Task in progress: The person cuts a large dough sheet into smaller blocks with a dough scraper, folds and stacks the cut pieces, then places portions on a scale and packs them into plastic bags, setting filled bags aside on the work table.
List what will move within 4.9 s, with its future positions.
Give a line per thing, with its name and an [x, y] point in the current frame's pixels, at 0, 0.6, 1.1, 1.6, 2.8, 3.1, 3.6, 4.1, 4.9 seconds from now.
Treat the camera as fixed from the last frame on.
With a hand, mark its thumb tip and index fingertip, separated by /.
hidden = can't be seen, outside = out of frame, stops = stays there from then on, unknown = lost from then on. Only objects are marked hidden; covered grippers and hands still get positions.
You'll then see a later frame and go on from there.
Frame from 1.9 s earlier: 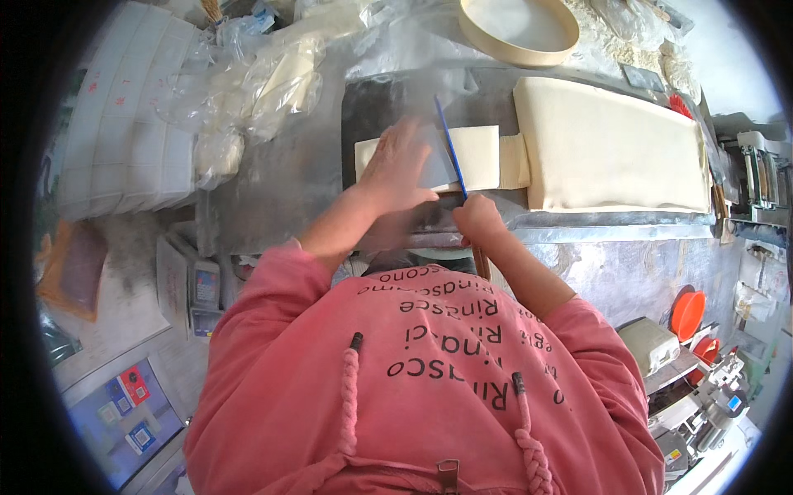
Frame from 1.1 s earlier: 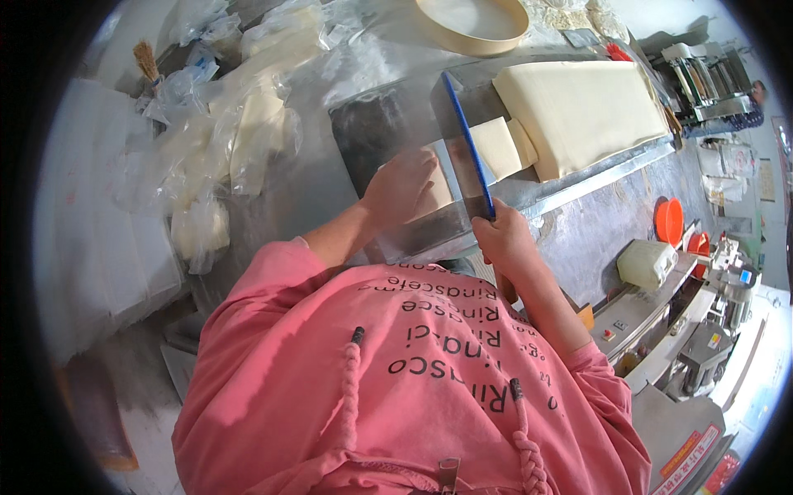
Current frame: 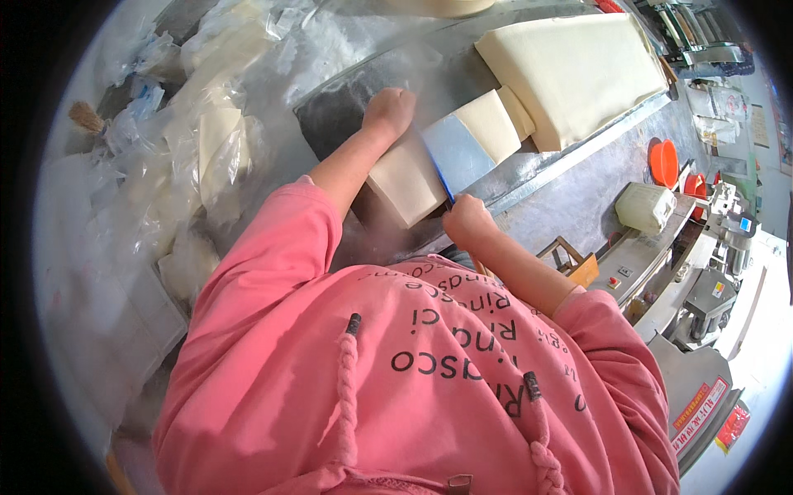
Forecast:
cleaver with blue spine: [436, 167] [439, 173] [427, 153] [441, 175] [391, 194] [392, 185] [314, 213] [303, 228] [303, 228]
blue-gray cutting template: [457, 152] [398, 138] [416, 171] [331, 125] stops
row of cut dough blocks: [455, 157] [455, 157] [455, 157] [455, 157] [455, 157] [455, 157] [455, 157] [455, 157] [393, 96]
bunch of dough trimmings: hidden hidden hidden hidden [384, 202] [384, 202] [268, 296] [376, 270] [389, 175]
left hand: [412, 94]/[406, 103] [409, 109]/[399, 107] [422, 203]/[395, 157] [398, 212]/[384, 179] [357, 132]/[367, 142] [340, 181]/[346, 180] [273, 278]/[271, 261] [392, 273]/[385, 261] [400, 173]/[392, 168]
right hand: [453, 217]/[452, 221] [451, 207]/[449, 216] [447, 204]/[450, 212] [479, 251]/[475, 234] [445, 242]/[445, 239] [436, 232]/[437, 230] [352, 243]/[358, 246] [472, 172]/[476, 156] [456, 108]/[455, 79]

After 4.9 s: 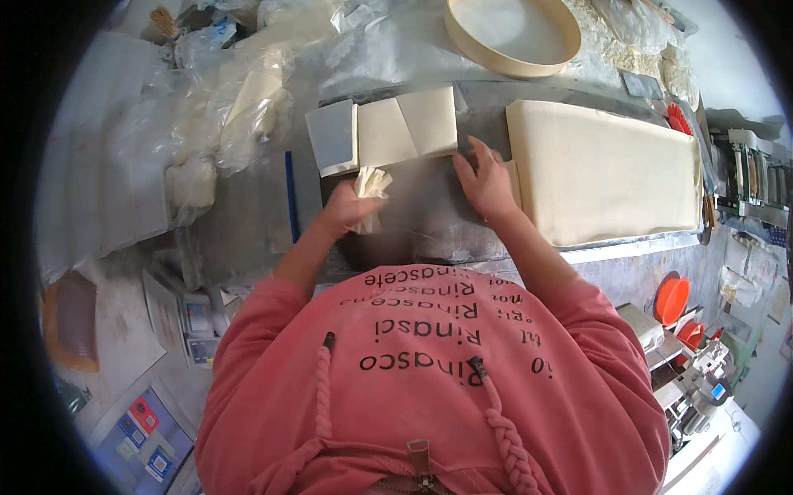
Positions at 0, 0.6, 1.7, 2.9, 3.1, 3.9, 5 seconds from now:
bunch of dough trimmings: [369, 196] [438, 194] [465, 150] [537, 26] [512, 80] [502, 56] [502, 56]
folded dough offcut strip: [513, 182] [491, 183] [476, 148] [540, 21] hidden hidden hidden
thin dough sheet: [256, 99] [256, 99] [256, 99] [256, 99] [256, 99] [265, 102] [561, 160]
left hand: [383, 198]/[381, 189] [439, 176]/[440, 178] [473, 155]/[476, 151] [534, 31]/[516, 11] [363, 42]/[362, 43] [257, 94]/[246, 95] [541, 202]/[531, 197]
right hand: [455, 162]/[471, 135] [472, 212]/[496, 177] [473, 182]/[473, 159] [535, 3]/[531, 11] [524, 43]/[524, 45] [520, 61]/[523, 45] [584, 107]/[585, 97]

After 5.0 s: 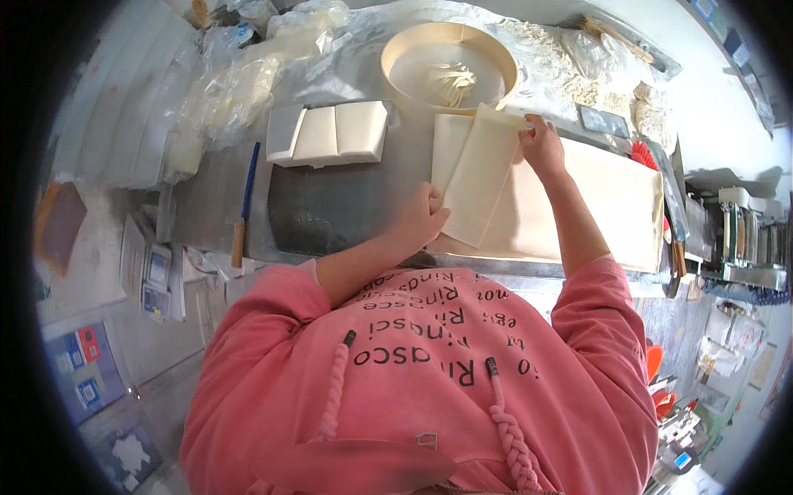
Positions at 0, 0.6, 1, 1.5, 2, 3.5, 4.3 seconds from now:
thin dough sheet: [481, 176] [480, 171] [478, 164] [481, 178] [482, 179] [498, 187] [484, 184]
left hand: [450, 211]/[442, 207] [455, 239]/[453, 235] [448, 225]/[446, 224] [453, 200]/[446, 194] [464, 200]/[454, 197] [455, 213]/[442, 192] [439, 218]/[417, 188]
right hand: [520, 131]/[525, 122] [516, 114]/[515, 111] [524, 110]/[519, 108] [490, 112]/[496, 110] [494, 109]/[494, 106] [518, 126]/[501, 111] [494, 125]/[494, 120]

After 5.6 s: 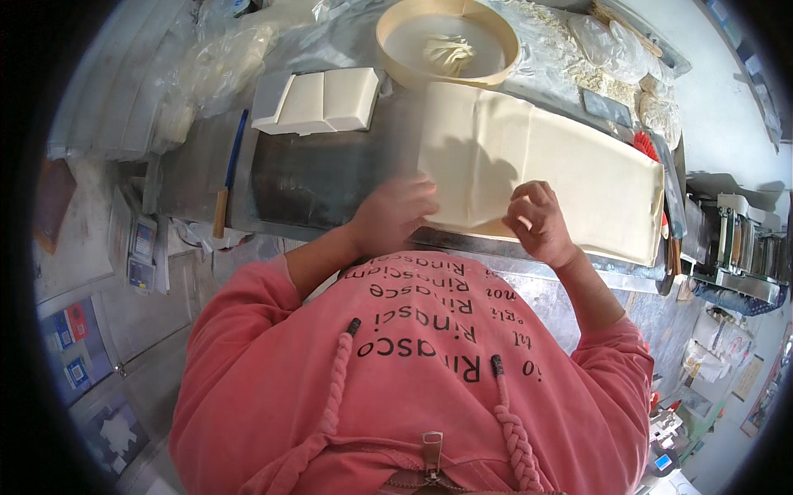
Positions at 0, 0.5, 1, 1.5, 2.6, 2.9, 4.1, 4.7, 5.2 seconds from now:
cleaver with blue spine: [230, 161] [230, 161] [230, 161] [230, 161] [234, 154] [255, 33] [351, 24] stops
thin dough sheet: [473, 158] [512, 171] [465, 152] [459, 145] [278, 83] [278, 83] [278, 83] hidden hidden
plastic bag of dough wrappers: hidden hidden hidden hidden [216, 62] [216, 62] [225, 53] [217, 90] [145, 193]
left hand: [422, 221]/[435, 204] [445, 93]/[437, 86] [443, 97]/[430, 102] [439, 93]/[429, 100] [229, 223]/[225, 215] [235, 141]/[238, 131] [185, 59]/[188, 68] [161, 113]/[169, 112] [90, 206]/[97, 198]
right hand: [512, 216]/[515, 212] [598, 122]/[593, 119] [524, 109]/[528, 108] [520, 101]/[526, 103] [287, 115]/[291, 116] [226, 106]/[230, 100] [214, 104]/[206, 78] [222, 102]/[221, 92] [106, 139]/[106, 135]

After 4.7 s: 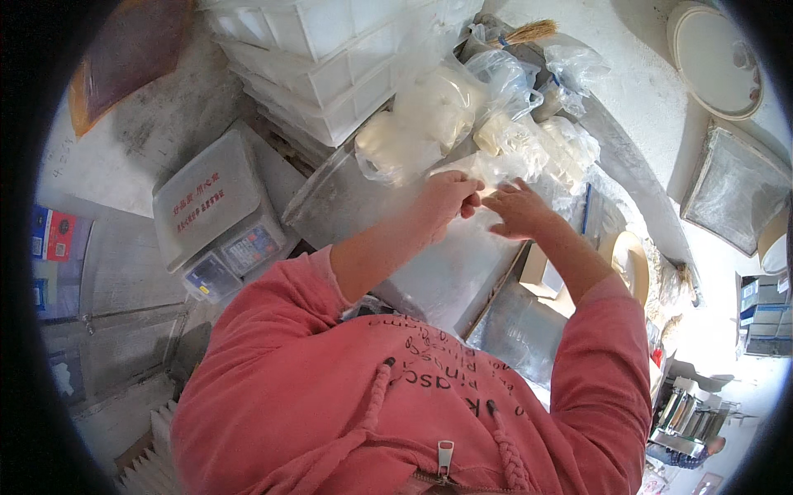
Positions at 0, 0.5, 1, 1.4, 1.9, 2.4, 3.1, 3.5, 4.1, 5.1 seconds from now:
plastic bag of dough wrappers: [481, 179] [356, 234] [200, 197] [204, 194] [204, 194] [204, 194] [204, 194] [211, 190] [197, 199] [194, 206]
plastic bag of dough wrappers: [394, 148] [394, 148] [394, 148] [394, 148] [389, 139] [406, 188] [385, 190] stops
left hand: [477, 185]/[482, 191] [234, 160]/[253, 157] [115, 197]/[119, 195] [344, 193]/[344, 175] [421, 147]/[414, 150] [381, 189]/[367, 154] [286, 185]/[277, 171] [139, 198]/[132, 198] [132, 205]/[138, 195] [130, 221]/[139, 210]
right hand: [508, 221]/[506, 205] [446, 154]/[457, 153] [233, 153]/[221, 148] [424, 205]/[435, 190] [430, 173]/[424, 153] [471, 189]/[469, 178] [429, 188]/[432, 185] [241, 151]/[248, 153] [198, 185]/[199, 179] [198, 206]/[202, 203]

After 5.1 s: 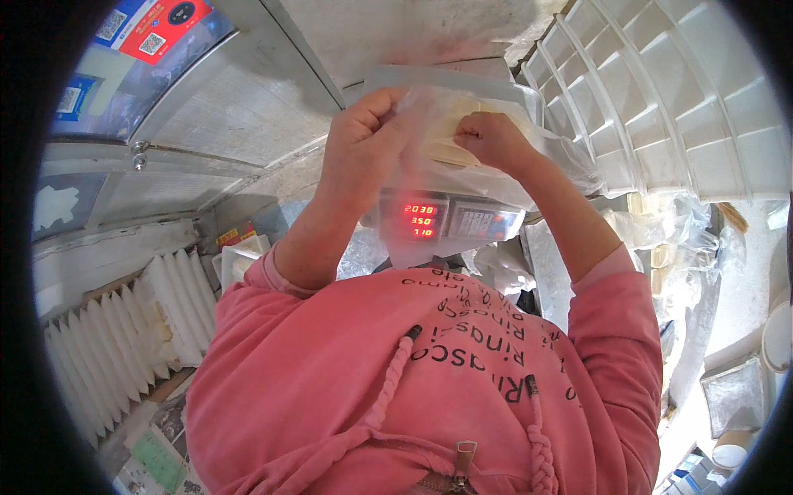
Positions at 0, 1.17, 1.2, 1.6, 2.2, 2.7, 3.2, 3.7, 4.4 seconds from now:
plastic bag of dough wrappers: [449, 130] [474, 132] stops
plastic bag of dough wrappers: [617, 261] [617, 261] [617, 261] [617, 261] [617, 261] [617, 261] [617, 261] [612, 261] [593, 249]
small stack of dough wrappers: [461, 139] [563, 263] [563, 268] [577, 298] [583, 297] [586, 305] [594, 306] [623, 260] [610, 271]
left hand: [417, 109]/[430, 101] [558, 240]/[585, 265] [558, 240]/[585, 268] [576, 308]/[584, 311] [566, 285]/[572, 280] [588, 274]/[597, 288] [601, 298]/[601, 295] [607, 249]/[606, 242] [592, 224]/[589, 218]
right hand: [461, 138]/[462, 135] [544, 287]/[551, 291] [547, 290]/[552, 293] [572, 314]/[567, 315] [604, 327]/[601, 325] [612, 313]/[610, 307] [610, 302]/[599, 291] [629, 266]/[625, 261] [619, 277]/[615, 273]

